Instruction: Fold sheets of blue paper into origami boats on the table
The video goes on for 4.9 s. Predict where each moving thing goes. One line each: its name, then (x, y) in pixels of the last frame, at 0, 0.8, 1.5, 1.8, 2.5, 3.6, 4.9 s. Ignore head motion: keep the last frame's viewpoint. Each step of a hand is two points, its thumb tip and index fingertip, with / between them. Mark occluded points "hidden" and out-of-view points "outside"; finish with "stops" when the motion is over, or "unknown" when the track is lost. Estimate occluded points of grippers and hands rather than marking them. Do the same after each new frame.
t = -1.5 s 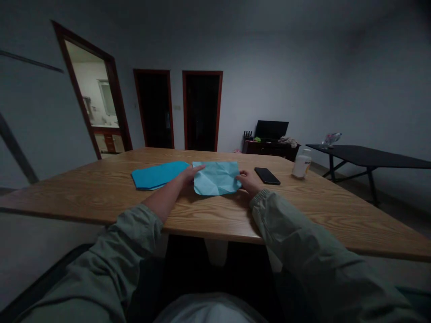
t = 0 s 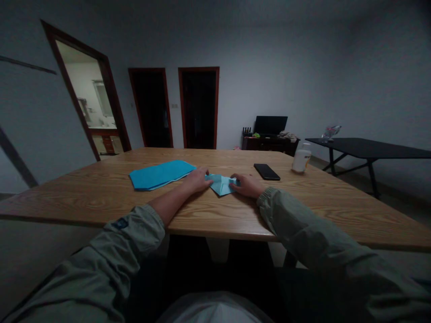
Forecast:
left hand: (215, 181)/(210, 176) (218, 195)/(223, 188) (201, 193)/(202, 190) (204, 184)/(202, 185) (205, 188)/(202, 183) (207, 192)/(204, 186) (209, 187)/(211, 172)
right hand: (231, 185)/(231, 179) (223, 191)/(221, 188) (240, 195)/(233, 191) (238, 191)/(234, 189) (237, 190)/(239, 188) (229, 190)/(233, 185) (237, 183)/(238, 181)

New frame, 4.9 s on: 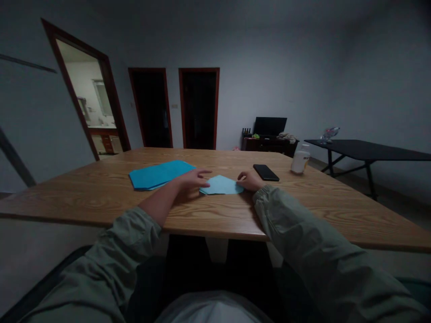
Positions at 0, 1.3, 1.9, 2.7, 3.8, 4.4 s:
light blue paper sheet: (221, 186) (215, 183) (218, 184) (219, 182) (219, 185) (221, 174)
black smartphone: (266, 172) (253, 170) (262, 176) (272, 180) stops
left hand: (209, 186)/(211, 172) (194, 190)/(202, 185) (200, 192)/(202, 191) (203, 181)/(201, 179) (209, 190)/(207, 187) (218, 175)/(211, 161)
right hand: (237, 182)/(238, 180) (249, 172)/(259, 167) (256, 178)/(267, 170) (232, 191)/(230, 185) (231, 189)/(228, 188) (225, 180)/(224, 179)

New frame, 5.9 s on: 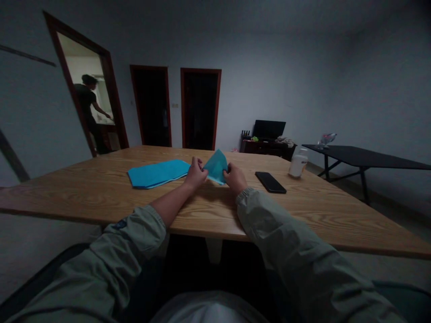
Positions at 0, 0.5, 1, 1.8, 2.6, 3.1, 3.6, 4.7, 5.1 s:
light blue paper sheet: (216, 168) (213, 186) (214, 189) (214, 189) (212, 183) (217, 173) (213, 169) (213, 170) (212, 178)
left hand: (204, 170)/(202, 163) (206, 185)/(210, 181) (211, 185)/(213, 183) (212, 189)/(210, 185) (207, 182)/(209, 180) (205, 167)/(204, 176) (217, 167)/(212, 165) (213, 172)/(208, 160) (210, 184)/(210, 181)
right hand: (224, 171)/(226, 172) (220, 188)/(215, 183) (219, 187)/(219, 188) (217, 185)/(219, 184) (219, 183)/(214, 177) (222, 177)/(221, 179) (212, 172)/(214, 164) (223, 170)/(217, 163) (220, 181)/(217, 181)

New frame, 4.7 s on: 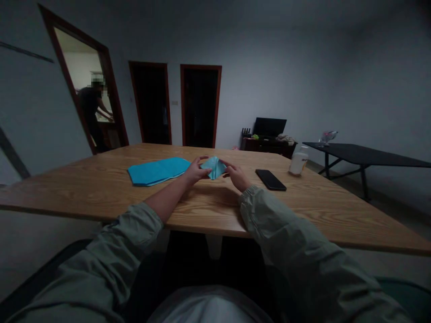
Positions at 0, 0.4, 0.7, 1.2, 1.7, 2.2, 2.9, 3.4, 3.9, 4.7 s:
light blue paper sheet: (213, 168) (213, 175) (213, 176) (214, 182) (213, 176) (207, 163) (211, 168) (210, 164) (211, 167) (211, 169)
left hand: (213, 169)/(208, 158) (210, 182)/(211, 179) (215, 176)/(215, 170) (212, 179)/(209, 179) (210, 163)/(211, 163) (204, 160)/(206, 161) (202, 152)/(215, 161) (206, 153)/(214, 157) (206, 153)/(208, 160) (212, 157)/(217, 156)
right hand: (224, 168)/(218, 160) (220, 178)/(218, 179) (216, 175)/(214, 166) (226, 175)/(224, 174) (221, 173)/(216, 171) (212, 172)/(212, 160) (208, 175)/(209, 162) (209, 175)/(203, 169) (208, 172)/(208, 164) (207, 172)/(207, 164)

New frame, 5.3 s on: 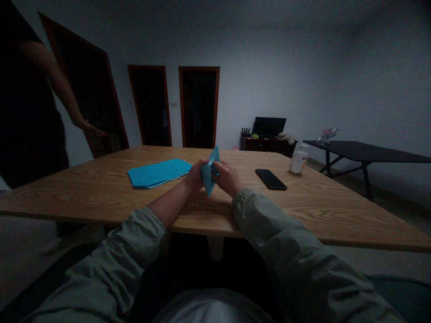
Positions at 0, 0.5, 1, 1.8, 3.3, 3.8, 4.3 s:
light blue paper sheet: (209, 170) (208, 170) (199, 160) (229, 169) (224, 172) (223, 165) (223, 165)
bright blue paper sheet: (158, 173) (158, 173) (158, 173) (158, 176) (159, 175) (164, 167) (201, 165)
left hand: (209, 159)/(214, 164) (208, 158)/(213, 161) (192, 150)/(198, 151) (185, 181)/(182, 175) (185, 177)/(182, 177) (177, 162)/(176, 161) (195, 174)/(198, 170)
right hand: (209, 172)/(209, 170) (209, 172)/(206, 166) (208, 173)/(206, 172) (240, 169)/(239, 168) (235, 167)/(235, 165) (227, 181)/(226, 176) (229, 173)/(238, 153)

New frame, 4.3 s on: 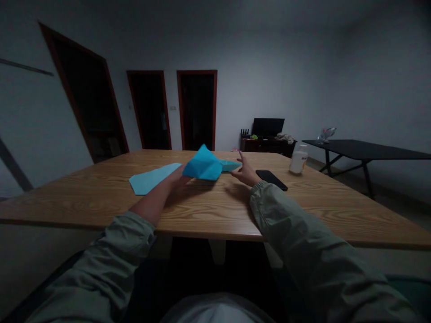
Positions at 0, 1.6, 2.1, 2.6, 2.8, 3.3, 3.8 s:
bright blue paper sheet: (203, 165) (217, 171) (221, 183) (222, 183) (224, 180) (208, 183) (214, 183)
left hand: (198, 175)/(200, 171) (202, 181)/(201, 175) (216, 189)/(216, 177) (222, 196)/(218, 193) (223, 191)/(222, 183) (206, 170)/(204, 169) (205, 185)/(209, 173)
right hand: (231, 172)/(240, 152) (233, 176)/(238, 184) unknown

